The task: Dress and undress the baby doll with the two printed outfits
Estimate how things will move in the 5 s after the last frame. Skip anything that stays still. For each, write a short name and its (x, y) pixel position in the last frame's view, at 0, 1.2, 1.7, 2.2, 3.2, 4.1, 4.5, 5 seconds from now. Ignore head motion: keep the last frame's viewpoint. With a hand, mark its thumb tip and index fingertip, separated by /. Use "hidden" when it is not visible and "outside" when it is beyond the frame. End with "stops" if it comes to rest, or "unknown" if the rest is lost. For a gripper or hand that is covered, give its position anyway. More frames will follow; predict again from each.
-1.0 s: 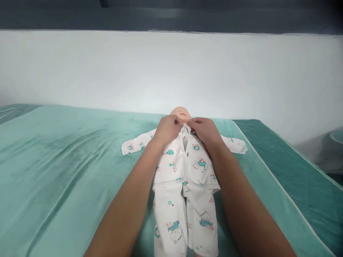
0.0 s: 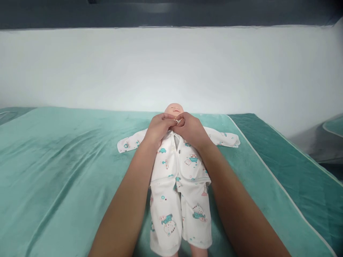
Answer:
white printed baby shirt: (178, 152) (176, 153) (176, 153) (173, 156) (171, 154) (176, 155) (177, 155) (183, 154)
left hand: (178, 124)/(175, 119) (176, 131)/(173, 133) (179, 133)/(174, 135) (177, 139)/(174, 133) (173, 139)/(162, 136) (179, 157)/(177, 158) (181, 149)/(177, 153) (181, 148)/(176, 149)
right hand: (173, 128)/(176, 123) (180, 133)/(182, 134) (176, 140)/(178, 135) (177, 142)/(173, 135) (176, 164)/(184, 164) (178, 153)/(184, 159) (180, 147)/(184, 152) (179, 145)/(184, 151)

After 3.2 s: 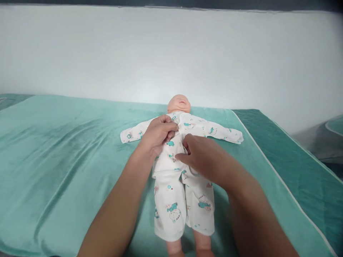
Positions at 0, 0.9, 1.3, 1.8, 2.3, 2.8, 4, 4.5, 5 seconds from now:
white printed baby shirt: (178, 143) (185, 144) (186, 144) (193, 143) (190, 143) (188, 144) (184, 141) (187, 147) (187, 147)
white printed baby pants: (184, 199) (184, 199) (184, 199) (184, 199) (184, 199) (184, 199) (184, 199) (188, 199) (192, 218)
left hand: (179, 129)/(168, 127) (185, 147)/(183, 148) (188, 140)/(184, 143) (188, 139)/(182, 140) (187, 141)/(179, 139) (176, 146)/(177, 138) (119, 143)/(123, 131) (160, 180)/(159, 168) (168, 240)/(167, 218)
right hand: (181, 155)/(190, 155) (185, 143)/(190, 150) (187, 137)/(190, 143) (187, 135)/(190, 141) (186, 132)/(191, 140) (184, 136)/(189, 142) (245, 140)/(245, 134) (216, 179)/(214, 180) (214, 241)/(212, 233)

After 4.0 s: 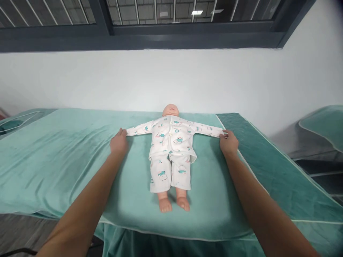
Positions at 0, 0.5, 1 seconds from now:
left hand: (126, 139)/(128, 131) (154, 161)/(154, 154) (157, 192)/(157, 181)
right hand: (220, 134)/(221, 130) (193, 160)/(193, 161) (188, 194)/(187, 190)

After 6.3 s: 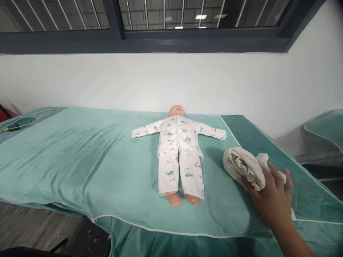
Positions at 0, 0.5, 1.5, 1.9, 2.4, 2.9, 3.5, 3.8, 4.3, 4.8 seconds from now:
white printed baby shirt: (179, 134) (179, 134) (177, 136) (177, 136) (178, 137) (177, 136) (177, 136) (177, 136) (164, 133) (157, 138)

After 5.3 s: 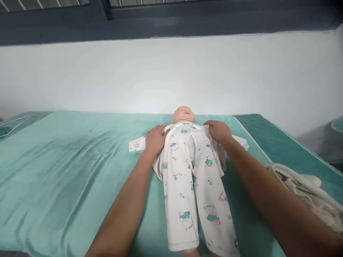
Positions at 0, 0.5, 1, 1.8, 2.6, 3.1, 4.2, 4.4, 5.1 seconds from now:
baby doll: (190, 157) (188, 156) (190, 156) (202, 153) (190, 155) (190, 154) (188, 154) (187, 154) (181, 153)
white printed baby shirt: (160, 153) (156, 159) (155, 157) (163, 158) (158, 158) (165, 157) (236, 147) (234, 147) (231, 152)
left hand: (169, 130)/(167, 127) (167, 133)/(167, 129) (154, 135)/(156, 131) (149, 137)/(155, 133) (149, 138)/(152, 134) (153, 137)/(154, 133) (209, 137)/(208, 134) (204, 134)/(206, 129) (194, 129)/(199, 123)
right hand: (210, 128)/(204, 127) (168, 133)/(169, 131) (171, 135)/(167, 131) (175, 125)/(176, 126) (179, 125)/(172, 125) (217, 134)/(209, 127) (219, 131)/(214, 129) (222, 133)/(217, 129) (225, 130)/(220, 128)

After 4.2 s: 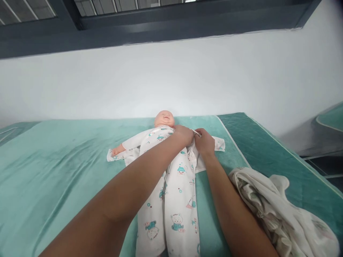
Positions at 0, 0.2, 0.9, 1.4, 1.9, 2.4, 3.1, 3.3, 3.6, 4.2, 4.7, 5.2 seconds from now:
baby doll: (169, 159) (167, 160) (158, 159) (159, 161) (156, 163) (155, 165) (156, 168) (156, 169) (156, 168) (156, 159) stops
white printed baby shirt: (199, 155) (197, 154) (192, 160) (194, 168) stops
white printed baby pants: (170, 193) (170, 193) (170, 193) (170, 193) (158, 193) (158, 197) (161, 196) (161, 196) (161, 196) (159, 188) (159, 195) (160, 201)
left hand: (187, 141)/(188, 138) (182, 138)/(185, 133) (169, 135)/(176, 128) (178, 135)/(177, 131) (142, 141)/(143, 134) (146, 148)/(142, 149) (138, 156)/(136, 163) (140, 173)/(139, 158) (143, 169)/(139, 153) (143, 156)/(138, 155) (138, 162)/(135, 163) (134, 186)/(130, 190)
right hand: (197, 135)/(194, 132) (200, 136)/(196, 132) (202, 134)/(198, 131) (200, 139)/(196, 127) (163, 138)/(162, 132) (148, 143)/(159, 145) (171, 157)/(177, 155) (171, 164)/(175, 157) (168, 156)/(178, 158) (167, 156)/(172, 150) (169, 169)/(180, 171) (173, 180)/(179, 183)

